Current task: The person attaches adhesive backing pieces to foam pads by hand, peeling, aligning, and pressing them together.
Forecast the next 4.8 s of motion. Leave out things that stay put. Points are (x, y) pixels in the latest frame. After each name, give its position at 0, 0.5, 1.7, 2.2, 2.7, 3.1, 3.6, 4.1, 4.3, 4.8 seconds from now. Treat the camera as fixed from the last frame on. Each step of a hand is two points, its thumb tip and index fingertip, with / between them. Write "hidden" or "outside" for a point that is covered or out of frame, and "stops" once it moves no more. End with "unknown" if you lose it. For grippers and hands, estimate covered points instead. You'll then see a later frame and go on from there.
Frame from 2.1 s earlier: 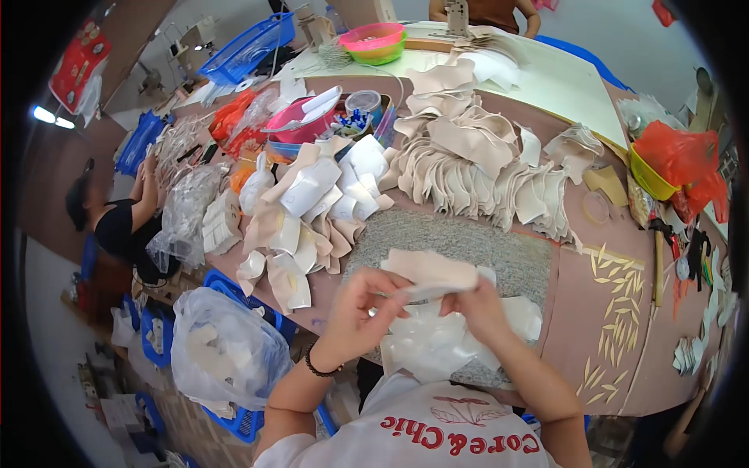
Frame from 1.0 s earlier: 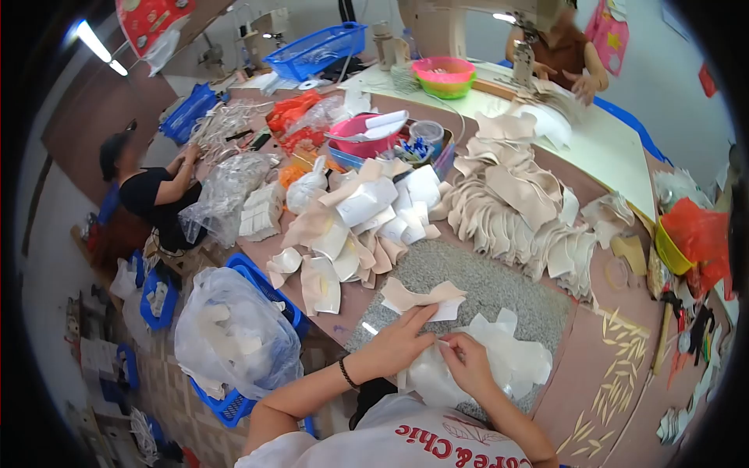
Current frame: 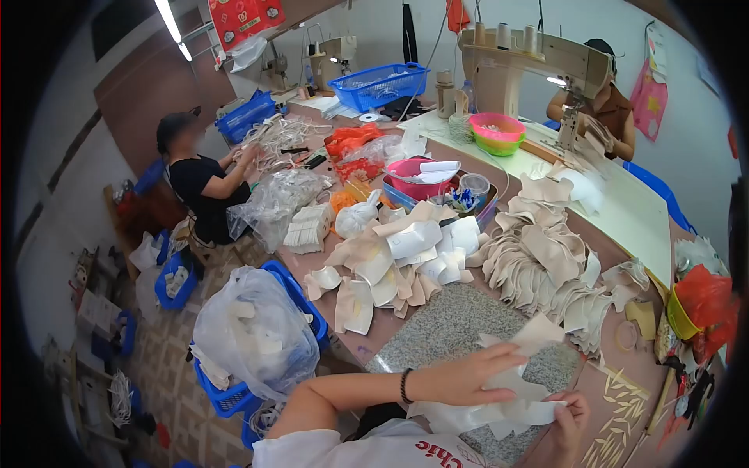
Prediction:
beige foam pad with white back: (529, 338) (546, 343) (530, 356) (529, 356) (529, 352) (529, 355) (518, 388) (502, 395) (509, 383) (520, 369)
white adhesive backing piece: (536, 412) (552, 381) (532, 372) (531, 370) (530, 367) (538, 362) (528, 382) (508, 392) (518, 379) (531, 364)
left hand: (506, 384)/(518, 357) (525, 382)/(535, 369) (518, 366)/(529, 354) (518, 371)/(529, 353) (517, 368)/(527, 351) (523, 377)/(528, 344) (514, 386)/(529, 351) (487, 407)/(521, 370) (495, 394)/(528, 344) (517, 366)/(531, 349)
right hand: (565, 405)/(567, 403) (536, 391)/(545, 376) (526, 380)/(529, 382) (525, 384)/(532, 380) (526, 383)/(534, 379) (530, 379)/(544, 373) (539, 394)/(551, 384) (528, 415)/(532, 416) (537, 402)/(537, 400) (541, 396)/(541, 400)

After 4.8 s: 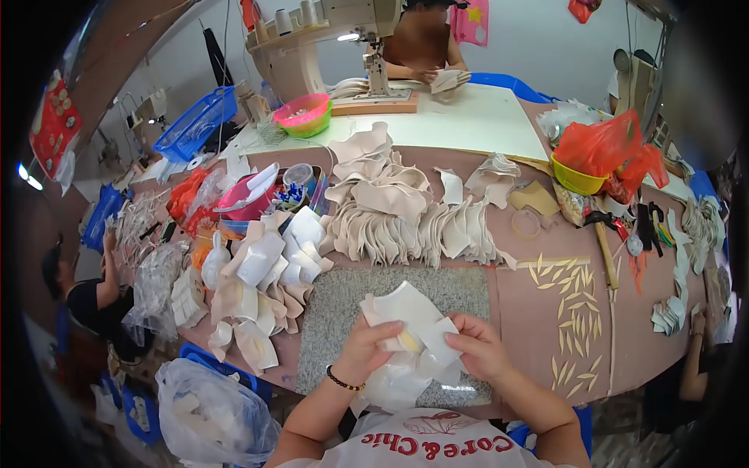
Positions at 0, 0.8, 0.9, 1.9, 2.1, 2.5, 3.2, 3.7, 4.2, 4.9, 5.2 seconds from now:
beige foam pad with white back: (405, 328) (409, 324) (409, 323) (413, 318) (417, 315) (418, 316) (421, 316) (421, 324) (420, 325) (410, 311) (394, 312)
white adhesive backing piece: (414, 317) (418, 319) (419, 317) (418, 314) (423, 314) (426, 315) (436, 308) (431, 319) (432, 320) (422, 307) (405, 316)
left hand: (399, 327)/(408, 302) (424, 336)/(422, 310) (424, 333)/(421, 308) (420, 324)/(418, 314) (420, 318)/(416, 308) (429, 317)/(423, 307) (422, 323)/(423, 306) (416, 335)/(425, 307) (413, 329)/(414, 306) (414, 322)/(407, 309) (403, 305)/(392, 297)
right hand: (446, 340)/(450, 343) (443, 346)/(452, 348) (443, 346)/(452, 347) (437, 332)/(443, 334) (436, 329)/(443, 333) (444, 325)/(453, 328) (438, 325)/(433, 310) (435, 331)/(432, 318) (431, 327)/(427, 318) (430, 322)/(431, 311) (427, 324)/(424, 300)

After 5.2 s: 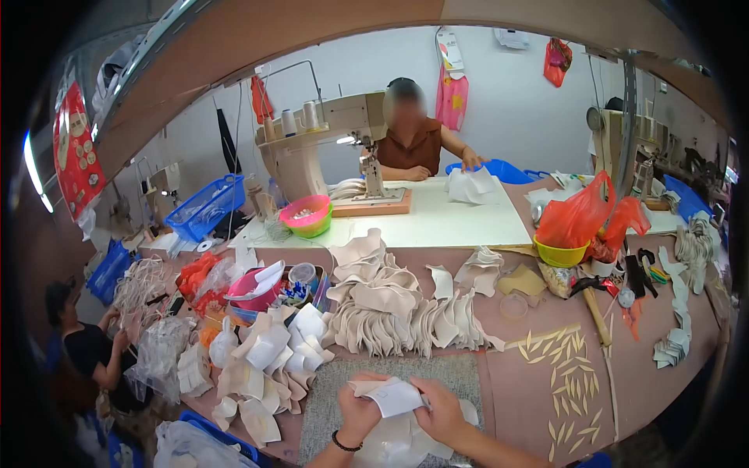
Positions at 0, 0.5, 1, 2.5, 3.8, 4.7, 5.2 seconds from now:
beige foam pad with white back: (386, 394) (405, 376) (409, 383) (410, 421) (386, 457) outside (382, 411)
white adhesive backing piece: (396, 398) (412, 378) (410, 385) (411, 423) (387, 459) outside (383, 411)
left hand: (395, 389)/(384, 382) (398, 412)/(370, 372) (398, 391)/(397, 385) (387, 426)/(397, 409) (369, 460)/(365, 453) outside (364, 425)/(354, 413)
right hand: (416, 404)/(412, 383) (439, 379)/(432, 361) (419, 388)/(418, 382) (435, 429)/(423, 416) (404, 467)/(392, 455) outside/(359, 462) (405, 420)/(403, 411)

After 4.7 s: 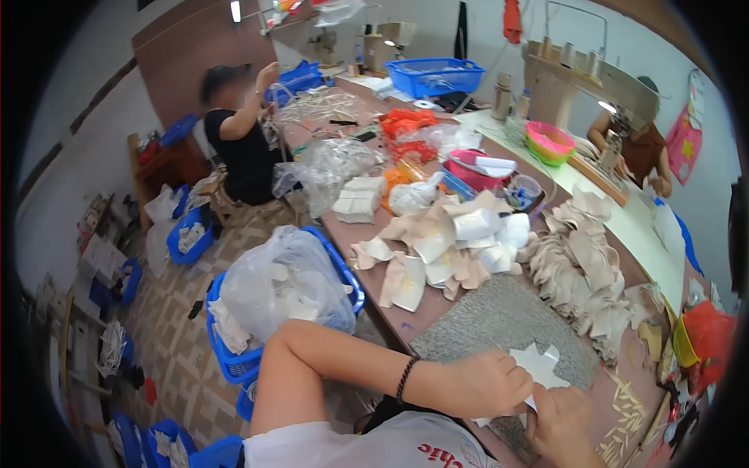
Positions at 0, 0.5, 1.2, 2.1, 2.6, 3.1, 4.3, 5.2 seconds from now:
beige foam pad with white back: (530, 400) (550, 356) (540, 353) (529, 348) (546, 353) (530, 346) (534, 347) (460, 201)
white adhesive backing piece: (530, 401) (551, 357) hidden hidden (548, 354) (531, 347) (534, 346) (459, 198)
left hand: (508, 402)/(518, 383) (537, 352)/(541, 336) (533, 353)/(539, 345) (528, 354)/(532, 347) (537, 359)/(544, 352) (504, 351)/(535, 333) (532, 349)/(539, 337) (456, 199)/(454, 185)
right hand: (536, 408)/(539, 384) (559, 371)/(568, 362) (553, 355)/(557, 346) (543, 355)/(544, 344) (560, 365)/(562, 359) (549, 354)/(553, 352) (559, 362)/(561, 347) (641, 384)/(655, 369)

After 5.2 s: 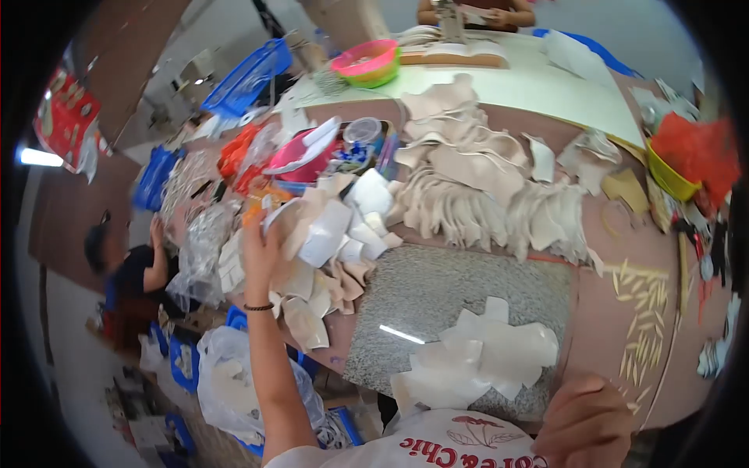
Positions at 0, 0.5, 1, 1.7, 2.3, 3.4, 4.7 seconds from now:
white adhesive backing piece: (282, 219) (298, 229) stops
beige foam pad with white back: hidden hidden (496, 163) (493, 178) (487, 181) (507, 288) (519, 305)
left hand: (276, 228)/(268, 213) (432, 210)/(432, 191) (483, 187)/(486, 170) (480, 206)/(485, 189) (486, 214)/(483, 208) (494, 320)/(481, 275) (503, 334)/(514, 311)
right hand: outside/(572, 462) (561, 391)/(564, 386) (517, 178)/(518, 171) (502, 179)/(513, 175) (506, 188)/(508, 176) (514, 312)/(516, 293) (594, 423)/(596, 426)

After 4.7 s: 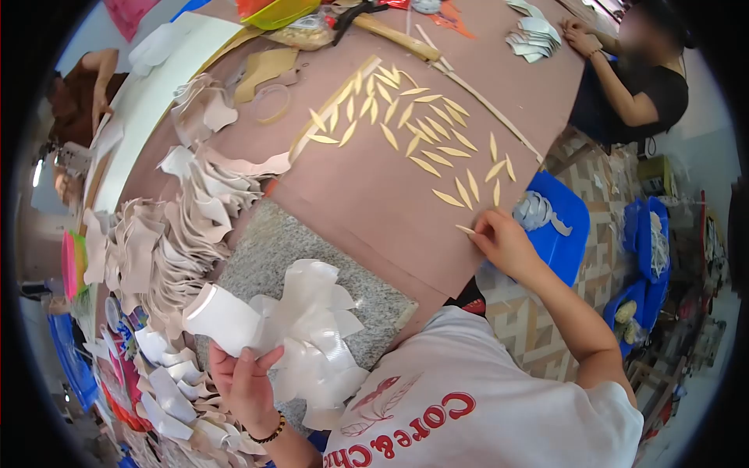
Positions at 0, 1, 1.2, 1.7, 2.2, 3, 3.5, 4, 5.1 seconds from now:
beige foam pad with white back: (225, 319) (224, 283) (222, 288) (216, 294) (213, 300) (202, 310) (208, 309) (208, 318) (200, 314)
small yellow leaf-shaped strip: (467, 230) (192, 347) (196, 348) (199, 345) (193, 348) (187, 370) (196, 367) (194, 376) (188, 367)
left hand: (243, 351)/(230, 326) (239, 322)/(232, 294) (243, 323)/(232, 293) (237, 325)/(229, 296) (232, 324)/(232, 303) (220, 331)/(223, 310) (230, 337)/(220, 309) (240, 347)/(222, 313) (212, 338)/(213, 319)
right hand: (476, 235)/(482, 234) (248, 312)/(247, 304) (249, 313)/(246, 304) (244, 313)/(243, 306) (245, 324)/(244, 316) (235, 329)/(211, 325) (240, 329)/(211, 321) (246, 342)/(211, 327) (243, 343)/(245, 340)

